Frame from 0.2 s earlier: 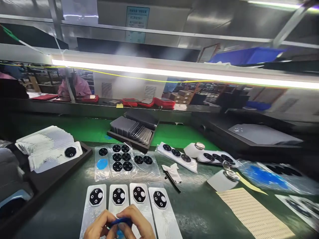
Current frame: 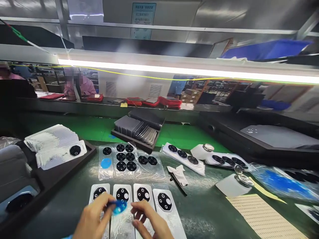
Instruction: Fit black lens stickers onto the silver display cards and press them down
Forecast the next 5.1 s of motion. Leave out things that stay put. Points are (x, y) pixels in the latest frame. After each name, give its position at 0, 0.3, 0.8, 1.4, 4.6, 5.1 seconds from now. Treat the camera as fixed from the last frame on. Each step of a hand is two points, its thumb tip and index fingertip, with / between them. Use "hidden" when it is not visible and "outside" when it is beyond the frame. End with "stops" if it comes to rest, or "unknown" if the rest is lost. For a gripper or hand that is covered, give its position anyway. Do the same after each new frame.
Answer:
blue round protective film: (119, 206) (109, 166) (110, 164) (108, 162) stops
left hand: (112, 193)/(113, 197) (104, 164)/(106, 166) (106, 163)/(110, 165) outside/(173, 237) unknown
right hand: (139, 217)/(134, 205) (164, 210)/(159, 204) (189, 215)/(184, 212) (175, 191)/(171, 191) unknown

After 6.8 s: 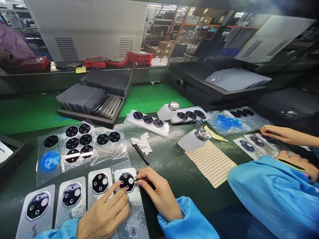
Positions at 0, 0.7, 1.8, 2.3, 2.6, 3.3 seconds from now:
small black pressing tool: (139, 179) (132, 180) hidden hidden hidden hidden
right hand: (140, 179)/(137, 181) (133, 183)/(127, 187) stops

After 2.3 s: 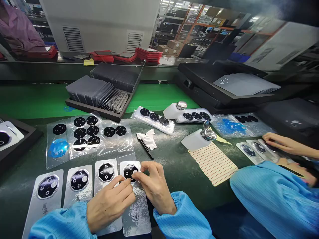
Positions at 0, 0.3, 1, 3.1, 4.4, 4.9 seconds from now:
small black pressing tool: hidden hidden hidden hidden (134, 162) (129, 167)
left hand: (129, 193)/(129, 198) (129, 192)/(129, 196) (129, 192)/(130, 197) (120, 206)/(117, 209) (122, 188)/(124, 192) (125, 190)/(126, 191)
right hand: (140, 174)/(133, 176) (139, 173)/(132, 175) (139, 173)/(133, 175) (144, 172)/(138, 172) (135, 164)/(133, 164) (134, 170)/(128, 174)

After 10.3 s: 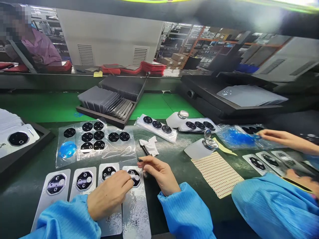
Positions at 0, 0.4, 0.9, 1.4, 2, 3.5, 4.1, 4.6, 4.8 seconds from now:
small black pressing tool: (140, 159) (143, 169) (140, 163) (136, 162) (107, 178) hidden hidden hidden hidden
left hand: (120, 188)/(131, 191) (105, 184)/(115, 183) (102, 199)/(108, 200) (103, 197)/(108, 198) (105, 197)/(109, 198) (103, 196)/(108, 199) stops
right hand: (143, 163)/(140, 161) (142, 168)/(141, 176) (141, 163)/(141, 165) (139, 164)/(135, 164) (114, 176)/(110, 180) (112, 176)/(110, 180) (112, 174)/(110, 179) (111, 176)/(109, 178) (116, 169)/(112, 173)

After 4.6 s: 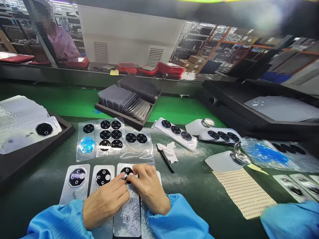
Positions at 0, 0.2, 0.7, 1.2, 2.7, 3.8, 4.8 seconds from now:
small black pressing tool: hidden hidden (151, 162) (150, 168) (143, 162) (122, 169) (123, 169)
left hand: (122, 194)/(126, 199) (122, 195)/(127, 200) (123, 194)/(125, 201) (115, 190)/(119, 196) (120, 188)/(121, 191) stops
right hand: (130, 175)/(128, 178) (137, 170)/(132, 173) (153, 162)/(147, 161) (152, 165)/(150, 175) (145, 163)/(142, 164) (126, 172)/(122, 176) (127, 170)/(123, 175)

